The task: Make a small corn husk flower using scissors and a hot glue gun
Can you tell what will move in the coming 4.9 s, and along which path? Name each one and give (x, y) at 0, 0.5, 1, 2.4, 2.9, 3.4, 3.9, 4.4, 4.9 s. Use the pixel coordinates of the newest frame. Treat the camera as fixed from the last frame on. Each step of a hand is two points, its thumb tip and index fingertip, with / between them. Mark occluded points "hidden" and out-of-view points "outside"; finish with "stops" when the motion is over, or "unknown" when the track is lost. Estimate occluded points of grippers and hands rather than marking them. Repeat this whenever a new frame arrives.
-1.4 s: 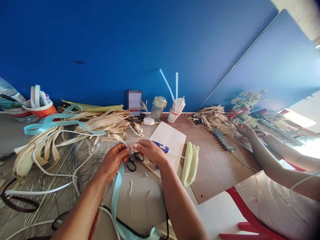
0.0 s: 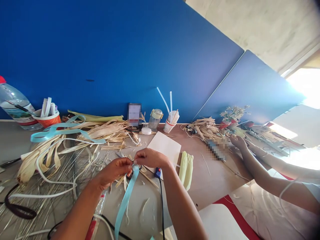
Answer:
black-handled scissors: (129, 167) (129, 167) (132, 162) (142, 170) (132, 172) (132, 170) (136, 169) (137, 167) (140, 165)
small corn husk flower: (124, 177) (120, 168) (121, 169) (120, 165) (119, 164) (119, 166) (121, 164) (126, 164) (123, 163)
long light blue ribbon: (125, 202) (124, 199) (124, 197) (122, 196) (126, 199) stops
left hand: (135, 167)/(134, 168) (125, 156)/(123, 154) (124, 155)/(126, 154) (122, 152)/(121, 152) (123, 152)/(122, 150) (125, 153)/(123, 154) (124, 152)/(123, 153) (131, 155)/(128, 155) (127, 152)/(124, 150)
right hand: (137, 162)/(136, 165) (143, 161)/(139, 163) (134, 172)/(133, 166) (147, 173)/(132, 173) (131, 174)/(122, 177) (127, 176)/(122, 174) (133, 173)/(123, 173) (135, 172)/(124, 171) (135, 168)/(128, 169)

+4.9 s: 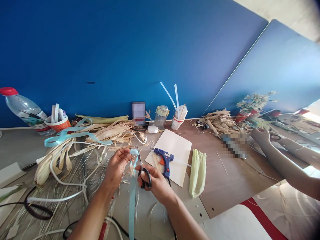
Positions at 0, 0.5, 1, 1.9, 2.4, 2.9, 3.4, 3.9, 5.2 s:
small corn husk flower: (128, 164) (129, 166) (131, 167) (134, 170) (135, 168) (135, 169) (135, 169) (135, 169) (134, 172)
left hand: (132, 153)/(129, 151) (132, 156)/(130, 153) (134, 158)/(134, 158) (138, 159)/(134, 158) (138, 157)/(137, 160) (139, 157)/(136, 161) (137, 156)/(135, 160) (139, 157)/(136, 160) (141, 158)/(136, 160)
right hand: (140, 171)/(134, 171) (139, 172)/(134, 172) (139, 173)/(135, 172) (139, 180)/(138, 179) (139, 180)/(137, 179) (136, 177)/(133, 171) (139, 177)/(135, 169) (135, 176)/(133, 174) (144, 170)/(132, 176)

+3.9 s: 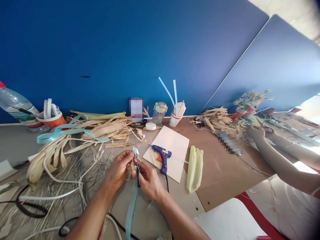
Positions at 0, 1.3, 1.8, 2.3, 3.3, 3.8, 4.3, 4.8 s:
black-handled scissors: (138, 170) (139, 166) (140, 165) (140, 164) (140, 167) (140, 167) (140, 166) (141, 165)
right hand: (132, 173)/(131, 171) (142, 167)/(129, 172) (146, 161)/(133, 166) (148, 160)/(135, 166) (143, 162)/(132, 170) (143, 164)/(133, 172) (143, 163)/(134, 171) (145, 160)/(135, 168)

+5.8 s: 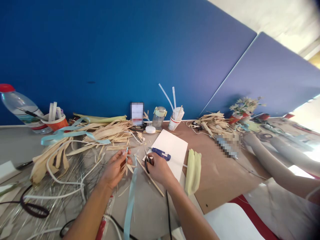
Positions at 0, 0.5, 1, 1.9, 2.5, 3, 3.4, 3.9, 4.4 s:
black-handled scissors: (147, 160) (133, 165) stops
small corn husk flower: (127, 165) (123, 167) (126, 171) (126, 151) (130, 150) (140, 148) stops
left hand: (129, 153)/(129, 153) (126, 154)/(127, 152) (134, 158)/(133, 159) (129, 151)/(129, 151) (134, 155)/(135, 154) (138, 156)/(139, 158) (139, 158)/(137, 160) (139, 157)/(137, 159) (139, 157)/(137, 162)
right hand: (146, 163)/(146, 158) (136, 165)/(137, 167) (138, 155)/(133, 152) (135, 155)/(134, 157) (139, 150)/(138, 152) (138, 153)/(139, 155) stops

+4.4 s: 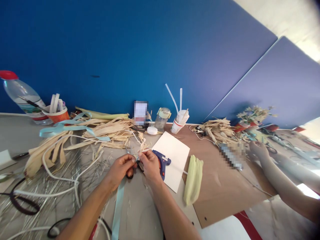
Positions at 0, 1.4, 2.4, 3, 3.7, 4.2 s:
small corn husk flower: (142, 149) (153, 145) (143, 147) (132, 151) (122, 153) (119, 150)
left hand: (138, 158)/(135, 163) (119, 148)/(118, 149) (137, 157)/(137, 158) (134, 158)/(132, 158) (124, 155)/(124, 152) (123, 154)/(120, 153)
right hand: (140, 153)/(141, 156) (151, 148)/(152, 152) (141, 151)/(142, 153) (138, 154)/(139, 151) (160, 163)/(166, 168) (165, 157)/(165, 161)

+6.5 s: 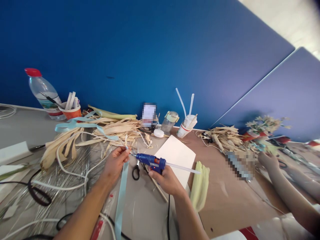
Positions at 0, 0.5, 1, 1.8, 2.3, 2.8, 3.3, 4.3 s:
blue hot glue gun: (153, 163) (152, 163) (152, 163) (155, 162) (154, 163) (156, 162) (156, 161) (168, 161)
right hand: (150, 172)/(151, 173) (150, 172)/(150, 173) (150, 171)/(150, 172) (152, 171)/(153, 172) (151, 171)/(153, 172) (153, 171)/(152, 172) (152, 169)/(151, 170) (172, 159)/(168, 162)

